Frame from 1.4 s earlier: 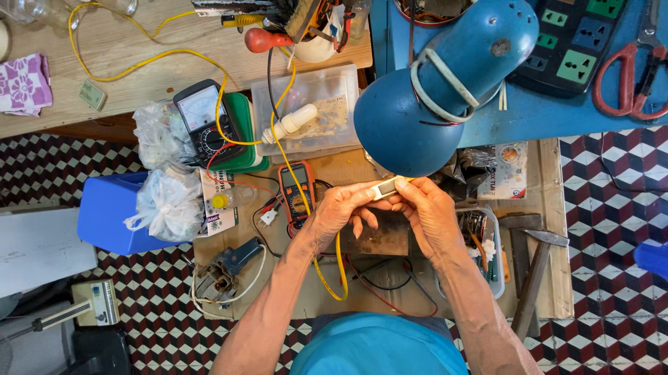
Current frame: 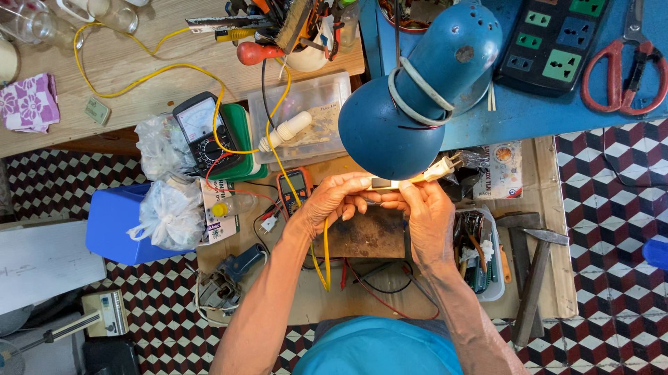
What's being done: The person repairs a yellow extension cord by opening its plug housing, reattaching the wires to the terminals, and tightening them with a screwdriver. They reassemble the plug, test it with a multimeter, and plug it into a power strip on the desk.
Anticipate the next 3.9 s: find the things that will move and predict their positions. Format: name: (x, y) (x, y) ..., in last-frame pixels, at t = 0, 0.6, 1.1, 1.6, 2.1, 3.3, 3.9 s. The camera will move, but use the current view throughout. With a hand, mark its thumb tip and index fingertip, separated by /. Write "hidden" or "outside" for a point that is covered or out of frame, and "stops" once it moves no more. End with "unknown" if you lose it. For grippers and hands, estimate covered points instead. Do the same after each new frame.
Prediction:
yellow cord with inline switch and white plug: (383, 183) (383, 187) (381, 189) (376, 206) (315, 229) (352, 221) (370, 212)
left hand: (365, 179)/(378, 180) (369, 191)/(377, 180) (367, 192)/(377, 186) (357, 200)/(376, 200) (310, 230)/(321, 215) (345, 211)/(358, 210) (370, 221)/(374, 195)
right hand: (406, 181)/(397, 177) (409, 183)/(397, 179) (406, 184)/(396, 180) (399, 187)/(382, 178) (472, 214)/(465, 210) (457, 284)/(453, 293) (392, 265)/(394, 255)

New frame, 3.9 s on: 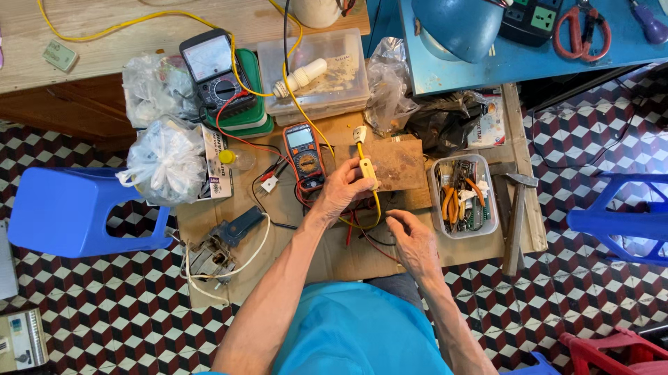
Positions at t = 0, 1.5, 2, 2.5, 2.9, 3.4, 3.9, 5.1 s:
yellow cord with inline switch and white plug: (367, 173) (378, 172) (380, 171) (384, 171) (382, 171) (381, 169) (379, 168) (375, 166)
small blue-handled screwdriver: hidden (419, 167) (416, 168) (419, 164) (411, 165) (401, 164) (396, 158) (410, 186)
left hand: (370, 178)/(368, 159) (381, 179)/(376, 161) (384, 179)/(379, 160) (388, 178)/(382, 157) (386, 179)/(377, 156) (387, 176)/(380, 154) (382, 176)/(377, 155) (378, 166)/(375, 159)
right hand: (390, 221)/(389, 214) (413, 172)/(428, 159) (413, 175)/(422, 162) (410, 163)/(419, 158) (404, 170)/(410, 163) (420, 175)/(414, 171) (396, 161)/(400, 142) (410, 179)/(418, 181)

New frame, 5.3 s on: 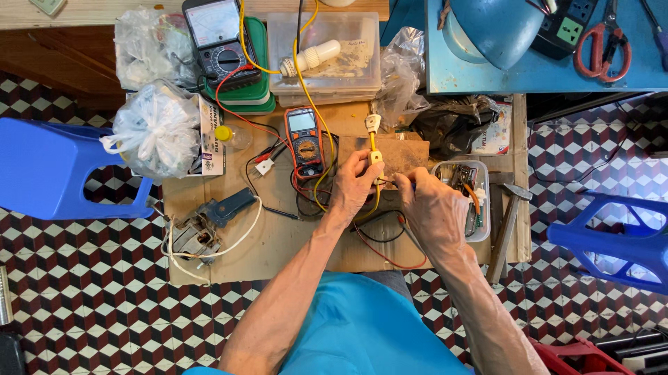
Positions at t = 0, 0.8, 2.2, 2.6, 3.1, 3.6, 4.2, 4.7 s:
yellow cord with inline switch and white plug: (376, 162) (375, 160) (384, 159) (384, 158) (382, 158) (364, 180) (380, 155) (384, 154)
small blue-handled screwdriver: (400, 183) (391, 181) (395, 179) (394, 179) (395, 183) (396, 187) (423, 144) (426, 146)
left hand: (379, 164)/(377, 154) (379, 162)/(377, 152) (387, 164)/(381, 153) (387, 161)/(381, 152) (384, 160)/(380, 147) (355, 169)/(372, 172) (366, 147)/(381, 153) (370, 146)/(385, 148)
right hand: (399, 179)/(412, 188) (396, 191)/(409, 189) (399, 187)/(409, 188) (407, 190)/(411, 185) (401, 195)/(403, 185) (386, 158)/(377, 156) (405, 135)/(402, 144) (405, 134)/(401, 139)

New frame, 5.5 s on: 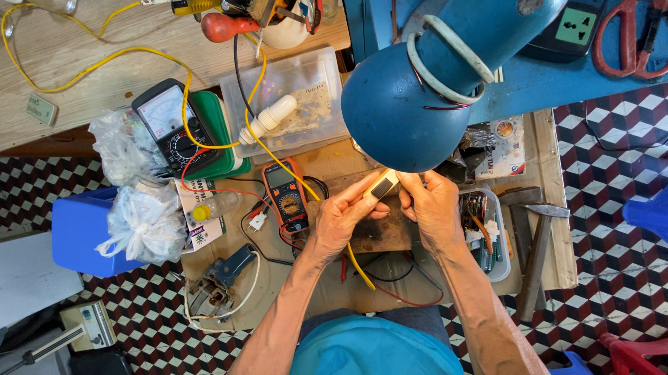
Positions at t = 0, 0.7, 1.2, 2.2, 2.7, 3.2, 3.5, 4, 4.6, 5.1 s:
yellow cord with inline switch and white plug: (382, 186) (388, 189) (395, 188) (381, 195) (389, 194) (400, 195) (399, 196) (399, 205) (395, 221) (390, 231)
small blue-handled screwdriver: hidden hidden hidden (422, 193) (425, 197) (418, 207) (423, 225) (429, 227) (425, 233) (419, 236)
left hand: (373, 199)/(379, 173) (380, 203)/(385, 177) (392, 207)/(392, 178) (388, 201)/(383, 192) (372, 204)/(381, 184) (381, 211)/(390, 187) (379, 210)/(389, 188) (398, 227)/(394, 198) (402, 236)/(393, 209) (367, 223)/(394, 230)
right hand: (403, 170)/(399, 182) (406, 172)/(399, 173) (412, 171)/(403, 172) (397, 187)/(394, 173) (402, 190)/(404, 166) (393, 208)/(417, 158) (408, 198)/(412, 166) (426, 190)/(411, 187) (420, 199)/(407, 200) (413, 209)/(398, 197)

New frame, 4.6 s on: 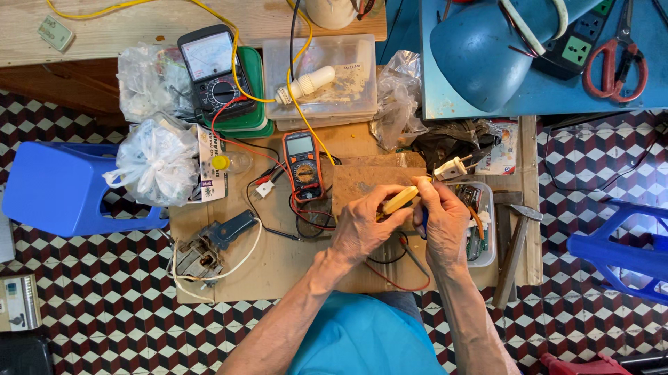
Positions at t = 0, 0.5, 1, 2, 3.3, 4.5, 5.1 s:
yellow cord with inline switch and white plug: (401, 200) (395, 210) (370, 197) (356, 204) (356, 207) (353, 199) (357, 199)
small blue-handled screwdriver: (425, 216) (420, 217) (427, 208) (395, 216) (406, 226) (386, 236) (382, 229)
left hand: (408, 212)/(402, 188) (376, 198)/(396, 211) (359, 197)/(373, 185) (344, 195)/(362, 192) (349, 204)/(368, 190) (346, 193)/(362, 185) (352, 193)/(365, 184)
right hand: (426, 183)/(412, 185) (420, 189)/(405, 181) (426, 225)/(424, 202) (394, 226)/(391, 206) (410, 214)/(401, 225) (388, 229)/(381, 228) (383, 229)/(388, 236)

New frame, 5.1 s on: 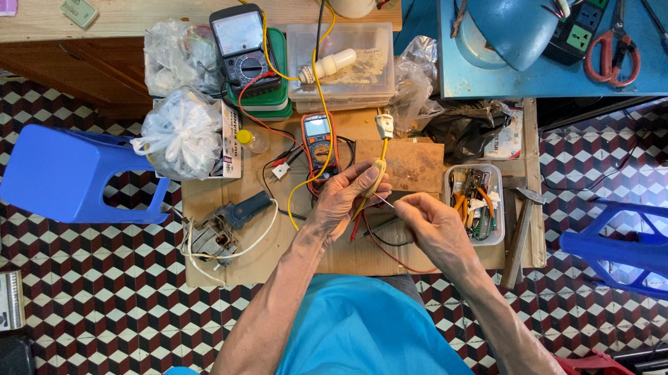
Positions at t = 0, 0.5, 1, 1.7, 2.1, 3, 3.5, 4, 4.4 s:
yellow cord with inline switch and white plug: (373, 179) (376, 180) (376, 182) (370, 183) (374, 184) (384, 186) (408, 199) (406, 200) (398, 207)
small blue-handled screwdriver: (397, 208) (396, 211) (393, 211) (386, 210) (393, 213) (431, 221) (433, 224) (431, 228) (424, 226)
left hand: (370, 172)/(380, 165) (370, 173)/(383, 165) (374, 175)/(385, 169) (360, 173)/(375, 175) (369, 177)/(382, 173) (387, 192)/(390, 174) (404, 210)/(394, 190) (400, 212)/(396, 191) (405, 218)/(408, 194)
right hand: (399, 207)/(402, 217) (402, 208)/(392, 220) (388, 220)/(397, 214) (383, 217)/(391, 213) (387, 215)/(388, 210) (420, 193)/(413, 204) (433, 185)/(428, 194) (431, 189)/(425, 196) (421, 191)/(413, 197)

